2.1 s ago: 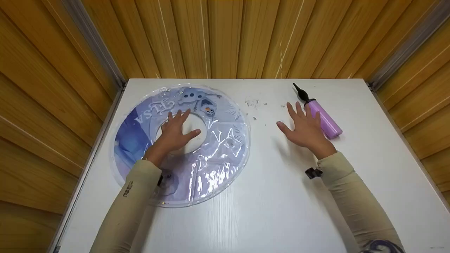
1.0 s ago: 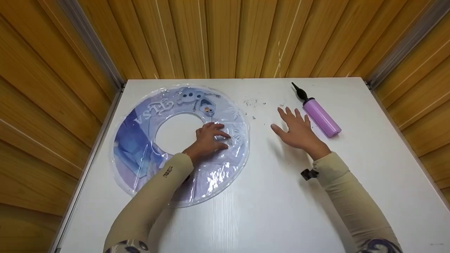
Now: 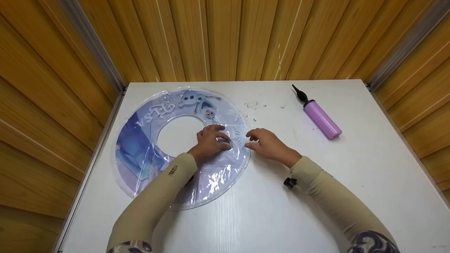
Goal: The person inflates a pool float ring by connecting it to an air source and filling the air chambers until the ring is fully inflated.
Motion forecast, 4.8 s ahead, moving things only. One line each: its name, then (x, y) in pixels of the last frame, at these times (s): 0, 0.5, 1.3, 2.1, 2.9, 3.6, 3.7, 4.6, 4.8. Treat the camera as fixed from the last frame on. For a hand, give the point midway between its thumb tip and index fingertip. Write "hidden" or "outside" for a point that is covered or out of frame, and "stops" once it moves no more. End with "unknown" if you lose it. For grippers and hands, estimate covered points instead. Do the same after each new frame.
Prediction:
right hand: (250, 143) (238, 150) (237, 147) stops

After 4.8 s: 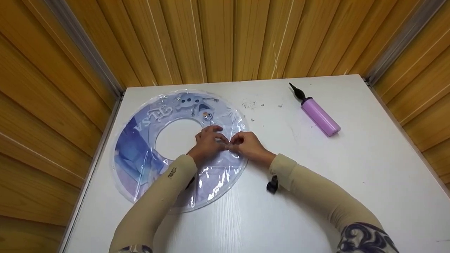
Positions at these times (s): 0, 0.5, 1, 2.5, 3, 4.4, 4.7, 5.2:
left hand: (233, 149) (233, 148) (233, 148) (231, 148) (231, 146) (233, 149) (232, 147) (230, 139)
right hand: (234, 149) (234, 149) (233, 149) (238, 149) (236, 149) (253, 140) (263, 142) (274, 137)

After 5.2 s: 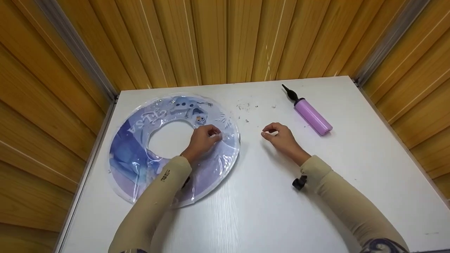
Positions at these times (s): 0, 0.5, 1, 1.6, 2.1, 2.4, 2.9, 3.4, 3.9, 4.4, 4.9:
purple hand pump with black nozzle: (310, 114) (310, 114) (310, 113) (310, 112) (310, 109) (308, 110) (308, 111) (303, 108) (288, 122) (277, 132) (274, 134)
right hand: (267, 134) (294, 116) (307, 111) (303, 105) (298, 100) (297, 101) (296, 102) (291, 96) (266, 116) (251, 131) (245, 135)

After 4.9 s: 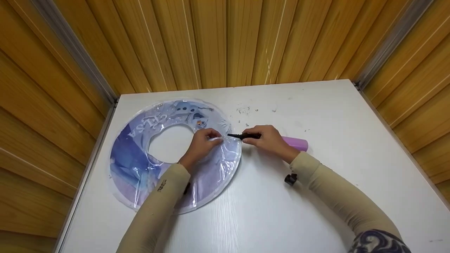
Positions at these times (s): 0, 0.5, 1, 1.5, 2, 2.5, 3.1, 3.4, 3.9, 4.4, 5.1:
right hand: (246, 140) (243, 141) (241, 142) (240, 143) (239, 144) (237, 145) (238, 144) (238, 144) (239, 142) (238, 143) (236, 145)

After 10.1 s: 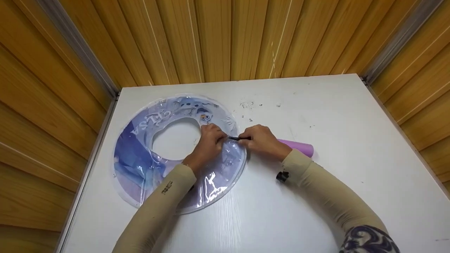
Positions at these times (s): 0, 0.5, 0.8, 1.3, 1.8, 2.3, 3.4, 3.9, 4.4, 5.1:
purple hand pump with black nozzle: (278, 145) (279, 146) (279, 147) (274, 151) (273, 150) (277, 143) (270, 150) (274, 134) (271, 140) (271, 136)

